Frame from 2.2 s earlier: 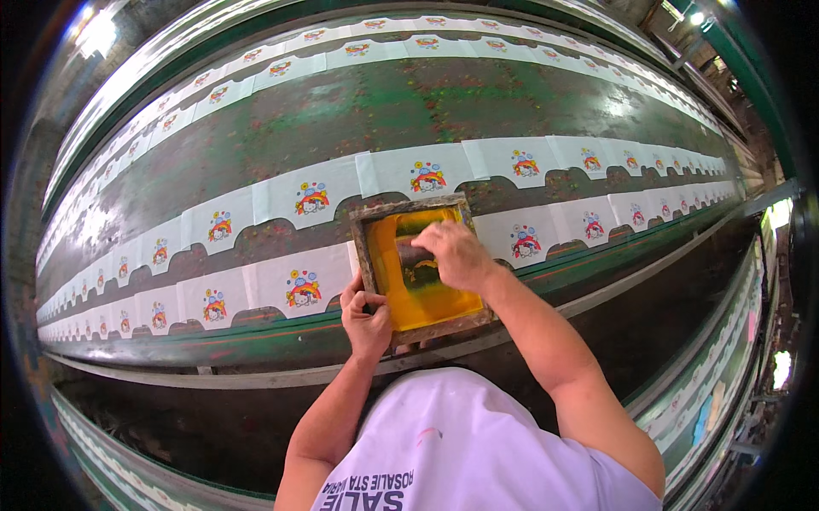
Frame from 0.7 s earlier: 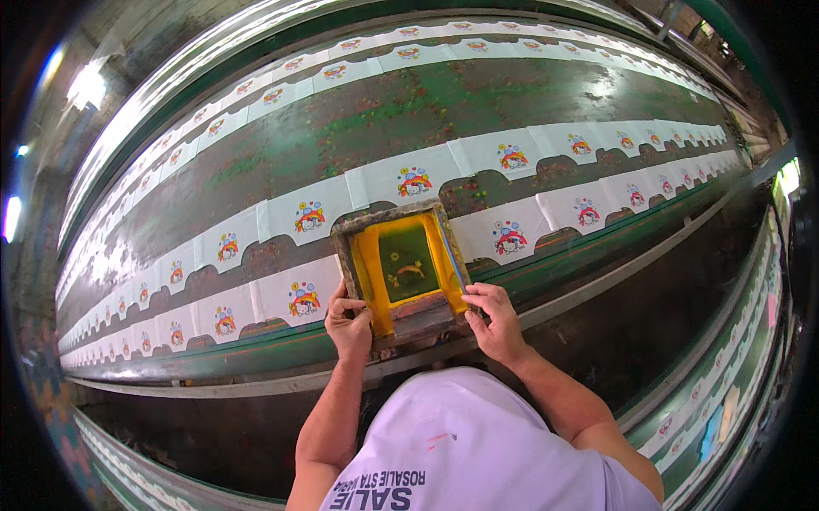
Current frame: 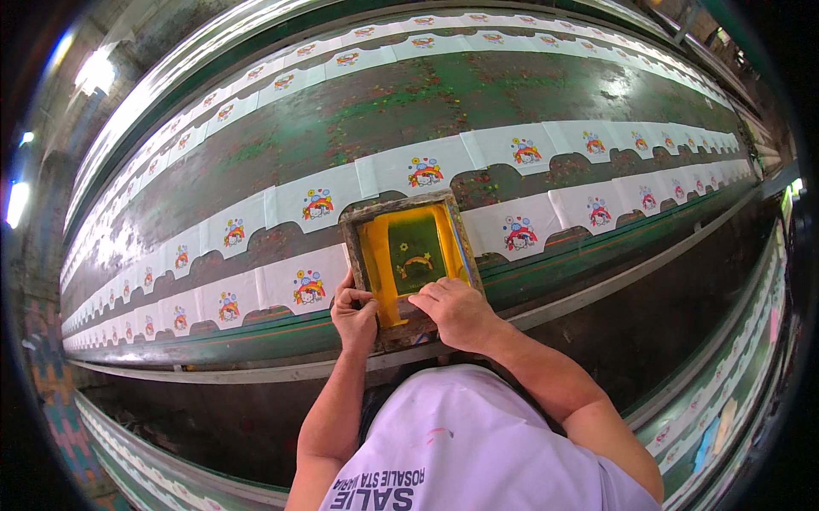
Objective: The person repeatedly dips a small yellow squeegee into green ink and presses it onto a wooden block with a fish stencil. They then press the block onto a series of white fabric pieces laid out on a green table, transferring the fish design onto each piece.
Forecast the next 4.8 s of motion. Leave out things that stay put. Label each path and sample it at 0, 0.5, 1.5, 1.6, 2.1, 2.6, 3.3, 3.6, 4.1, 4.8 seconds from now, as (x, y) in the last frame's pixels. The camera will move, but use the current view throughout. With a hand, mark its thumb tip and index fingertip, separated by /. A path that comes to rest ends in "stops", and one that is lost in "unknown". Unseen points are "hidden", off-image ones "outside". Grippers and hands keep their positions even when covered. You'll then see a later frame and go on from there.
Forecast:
wooden printing screen with yellow ink: (412, 266) (412, 265) (418, 262) (417, 261) (462, 239) (508, 236) stops
small wooden squeegee: (422, 305) (415, 263) (424, 310) (422, 310) (476, 293) (519, 280) (525, 282) (531, 281) (525, 260) (515, 234)
left hand: (372, 301)/(370, 300) (378, 300)/(378, 298) (379, 297)/(380, 294) (378, 297)/(379, 295) (422, 281)/(423, 277) (462, 275)/(462, 271) (467, 280)/(466, 280) (471, 274)/(472, 274) (473, 275)/(474, 276) (475, 274)/(478, 272)
right hand: (432, 315)/(415, 301) (426, 275)/(409, 262) (427, 329)/(415, 314) (428, 332)/(420, 311) (516, 289)/(520, 269) (562, 278)/(565, 260) (536, 296)/(522, 284) (543, 285)/(528, 275) (534, 270)/(520, 259) (527, 239)/(510, 231)

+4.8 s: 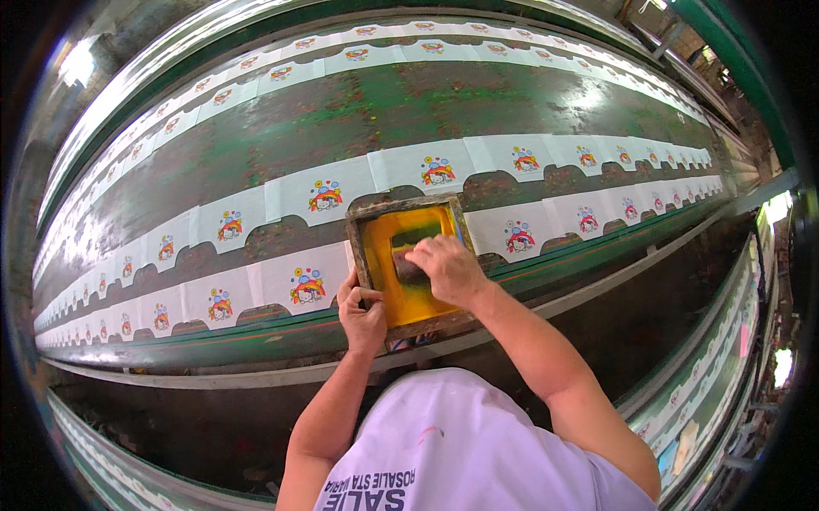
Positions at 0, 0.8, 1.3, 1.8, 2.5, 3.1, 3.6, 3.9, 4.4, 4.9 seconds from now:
wooden printing screen with yellow ink: (416, 267) (418, 257) (499, 240) (499, 241) (506, 240) (505, 244) (505, 243) (507, 240) (532, 228) (575, 222)
small wooden squeegee: (416, 261) (432, 304) (511, 282) (530, 277) (531, 280) (509, 221) (518, 252) (527, 277) (546, 273) (585, 255)
left hand: (377, 299)/(379, 298) (376, 297)/(377, 287) (455, 277)/(460, 269) (464, 277)/(465, 270) (473, 277)/(475, 275) (474, 280)/(477, 276) (474, 280)/(479, 276) (474, 277)/(477, 274) (494, 269)/(500, 265) (543, 254)/(547, 251)
right hand: (429, 267)/(411, 257) (471, 300)/(477, 280) (545, 283)/(548, 265) (544, 297)/(545, 278) (544, 288)/(531, 278) (526, 225)/(509, 214) (530, 260)/(517, 250) (535, 289)/(523, 278) (576, 270)/(579, 252) (612, 259)/(613, 245)

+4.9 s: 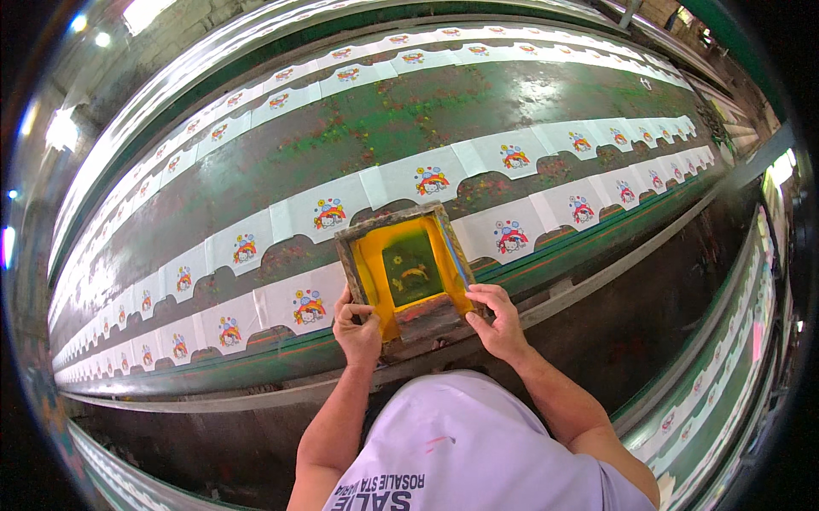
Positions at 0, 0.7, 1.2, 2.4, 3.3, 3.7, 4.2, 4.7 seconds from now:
wooden printing screen with yellow ink: (406, 273) (413, 275) (413, 275) (408, 278) (427, 261) (488, 241) (488, 244) (495, 244)
small wooden squeegee: (424, 314) (423, 314) (425, 309) (421, 307) (444, 307) (505, 283) (527, 276) (521, 276)
left hand: (371, 314)/(370, 313) (378, 313)/(377, 313) (380, 315)/(379, 314) (372, 318)/(374, 315) (387, 302)/(387, 300) (447, 282)/(450, 276) (456, 286)/(454, 279) (464, 284)/(465, 281)
right hand: (468, 316)/(469, 296) (437, 323)/(420, 312) (442, 319)/(423, 308) (430, 317)/(412, 308) (492, 308)/(493, 286) (547, 282)/(547, 262) (546, 295)/(543, 277) (535, 281)/(517, 271)

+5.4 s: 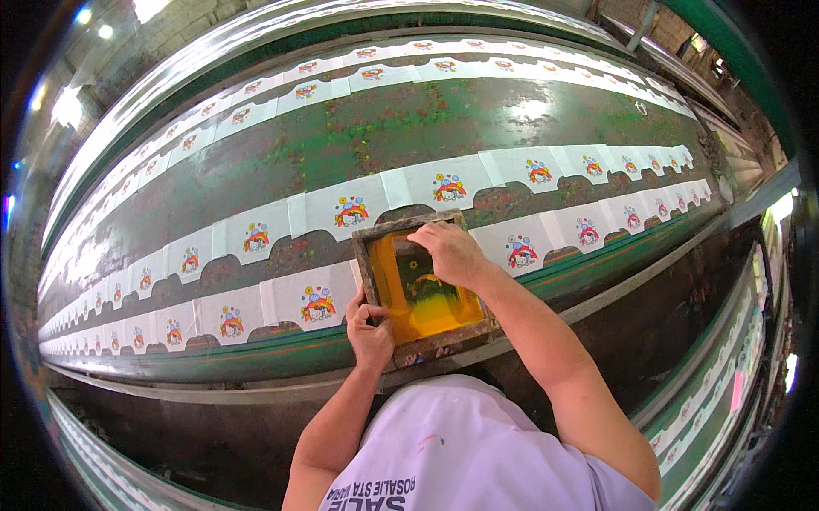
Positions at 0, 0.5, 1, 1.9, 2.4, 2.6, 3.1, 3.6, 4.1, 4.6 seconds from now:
wooden printing screen with yellow ink: (425, 286) (422, 282) (429, 272) (496, 257) (503, 257) (506, 259) (511, 260) (513, 259) (512, 251) (565, 235)
small wooden squeegee: (415, 243) (430, 313) (447, 321) (537, 291) (531, 291) (534, 292) (510, 220) (529, 287) (525, 294) (576, 273)
left hand: (386, 318)/(386, 314) (383, 316)/(384, 313) (386, 313)/(387, 311) (464, 296)/(463, 291) (469, 295)/(470, 293) (473, 293)/(473, 292) (477, 293)/(479, 290) (482, 292)/(483, 290) (474, 291)/(475, 287) (528, 270)/(532, 266)
right hand: (433, 254)/(413, 242) (443, 320)/(426, 309) (481, 318)/(484, 296) (556, 304)/(557, 286) (541, 297)/(527, 287) (545, 299)/(531, 290) (522, 225)/(505, 214) (542, 294)/(524, 283) (557, 293)/(560, 273) (606, 275)/(607, 258)

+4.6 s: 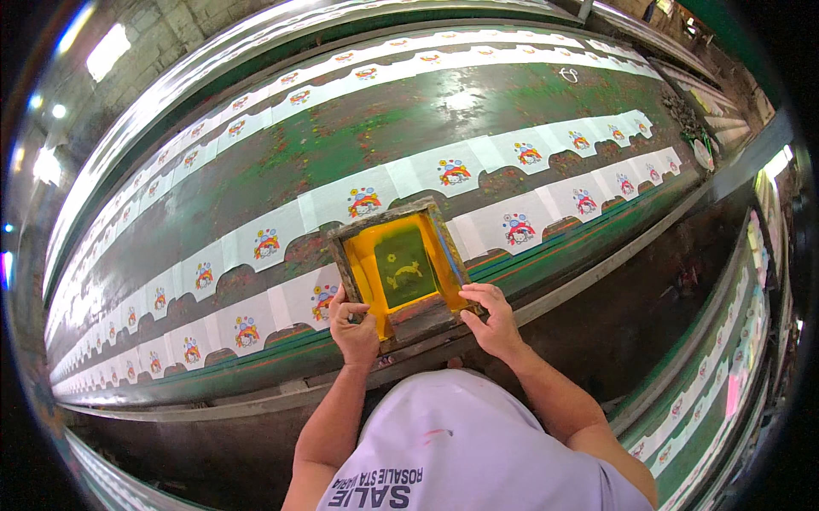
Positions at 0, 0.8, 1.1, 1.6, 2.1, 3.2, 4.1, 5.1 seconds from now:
wooden printing screen with yellow ink: (401, 272) (419, 270) (422, 271) (425, 271) (424, 272) (501, 236) (504, 238) (509, 244)
small wooden squeegee: (418, 316) (434, 312) (439, 312) (420, 253) (419, 261) (521, 273) (534, 265) (504, 207)
left hand: (365, 313)/(363, 311) (381, 313)/(379, 310) (389, 309)/(386, 308) (392, 308)/(392, 306) (392, 310)/(393, 309) (463, 279)/(464, 275) (476, 277)/(474, 277) (483, 283)/(484, 282)
right hand: (463, 315)/(462, 294) (442, 325)/(429, 313) (454, 313)/(436, 306) (434, 261)/(415, 252) (435, 263)/(417, 257) (556, 268)/(556, 249) (543, 272)/(529, 264) (517, 216)/(502, 206)

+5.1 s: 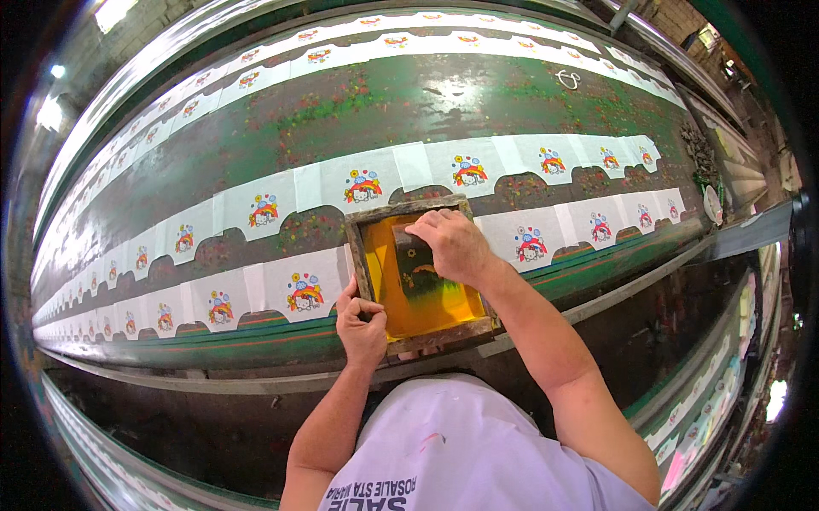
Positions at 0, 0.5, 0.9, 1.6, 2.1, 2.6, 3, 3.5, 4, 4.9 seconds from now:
wooden printing screen with yellow ink: (420, 275) (421, 267) (417, 264) (517, 245) (506, 246) (514, 246) (512, 245) (513, 249) (516, 245) (578, 227)
small wooden squeegee: (416, 233) (428, 311) (432, 311) (527, 289) (540, 285) (541, 284) (542, 291) (519, 218) (533, 265) (588, 268)
left hand: (378, 313)/(377, 313) (379, 302)/(378, 304) (373, 301)/(373, 300) (468, 278)/(469, 275) (467, 281)/(468, 279) (478, 280)/(479, 282) (475, 283)/(476, 283) (476, 282)/(477, 282) (481, 281)/(483, 281) (541, 259)/(546, 256)
right hand: (430, 245)/(412, 232) (439, 324)/(424, 311) (464, 323)/(467, 300) (568, 293)/(572, 275) (552, 299)/(545, 287) (553, 291)/(541, 278) (546, 303)/(536, 288) (529, 222)/(515, 209) (540, 276)/(528, 265) (614, 267)/(617, 251)

